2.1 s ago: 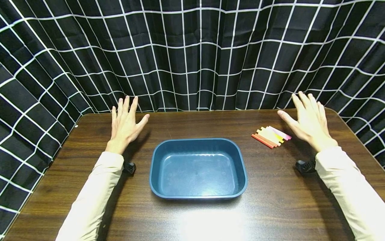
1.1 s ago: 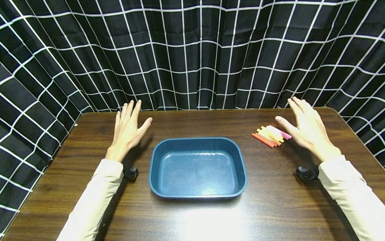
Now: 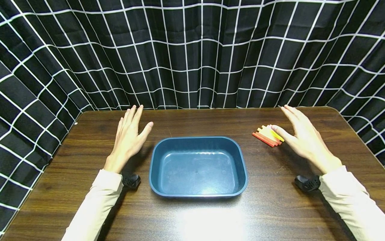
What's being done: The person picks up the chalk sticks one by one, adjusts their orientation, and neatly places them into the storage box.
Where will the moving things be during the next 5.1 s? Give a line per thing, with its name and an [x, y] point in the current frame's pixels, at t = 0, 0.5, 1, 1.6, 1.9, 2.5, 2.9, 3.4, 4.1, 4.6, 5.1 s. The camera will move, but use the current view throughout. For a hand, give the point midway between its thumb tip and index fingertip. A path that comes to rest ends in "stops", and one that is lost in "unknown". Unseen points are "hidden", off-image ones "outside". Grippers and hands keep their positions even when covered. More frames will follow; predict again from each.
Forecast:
left hand: [160, 115] [162, 118] [164, 121] [167, 126] [168, 129] [171, 133] [176, 138] [180, 144] stops
right hand: [277, 118] [272, 123] [268, 127] [267, 132] [265, 134] [265, 133] [264, 134] [262, 136] [265, 137] [263, 138] [260, 142]

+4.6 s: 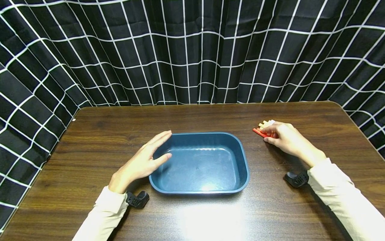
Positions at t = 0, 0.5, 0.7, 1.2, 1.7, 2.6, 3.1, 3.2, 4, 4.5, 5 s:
red chalk stick: [263, 135] [262, 140] [261, 141] [259, 138] [253, 137] [244, 138] [232, 143] [228, 145] [209, 153] [202, 155] [194, 156]
right hand: [264, 134] [261, 138] [261, 138] [259, 135] [254, 134] [245, 135] [234, 138] [230, 140] [213, 146] [206, 148] [199, 149]

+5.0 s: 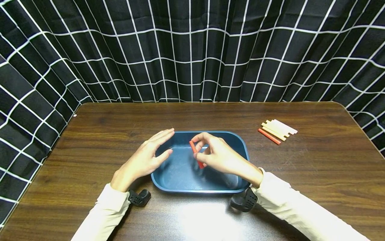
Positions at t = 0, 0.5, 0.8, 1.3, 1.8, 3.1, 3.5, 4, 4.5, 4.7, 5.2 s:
red chalk stick: [197, 155] [191, 157] [188, 158] [186, 158] [183, 161] [171, 163] stops
right hand: [202, 147] [196, 149] [194, 149] [194, 150] [192, 152] [201, 146] [208, 140] [213, 138] [229, 131] [237, 129] [255, 130]

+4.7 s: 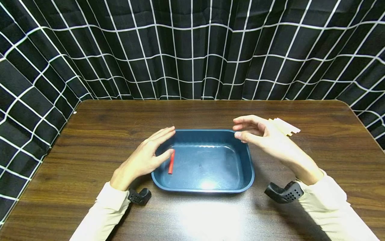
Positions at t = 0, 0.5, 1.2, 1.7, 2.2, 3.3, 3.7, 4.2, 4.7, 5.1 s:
red chalk stick: [271, 135] [271, 135] [271, 135] [271, 135] [271, 135] [273, 141] [271, 141] [269, 135] [262, 135] [247, 136]
right hand: [239, 128] [257, 129] [268, 131] [270, 133] [271, 137] [272, 138] [270, 137] [269, 131] [261, 130] [248, 132]

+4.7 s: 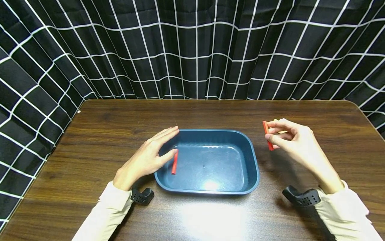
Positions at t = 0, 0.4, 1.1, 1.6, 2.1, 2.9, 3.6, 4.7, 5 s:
red chalk stick: [268, 136] [253, 137] [227, 140] [214, 145] [204, 152] [193, 154] [187, 159] [179, 162] [179, 162]
right hand: [267, 131] [253, 132] [230, 134] [218, 140] [210, 144] [200, 145] [194, 149] [196, 149] [204, 150]

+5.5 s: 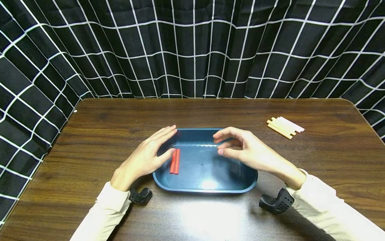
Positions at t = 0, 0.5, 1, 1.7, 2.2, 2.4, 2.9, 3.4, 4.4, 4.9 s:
pale orange chalk stick: [280, 132] [280, 132] [280, 132] [280, 132] [280, 132] [280, 132] [278, 132] [278, 133] [272, 132] [264, 132]
right hand: [221, 143] [235, 135] [253, 129] [269, 127] [276, 128] [275, 129] [275, 130] [274, 131] [270, 128] [263, 126]

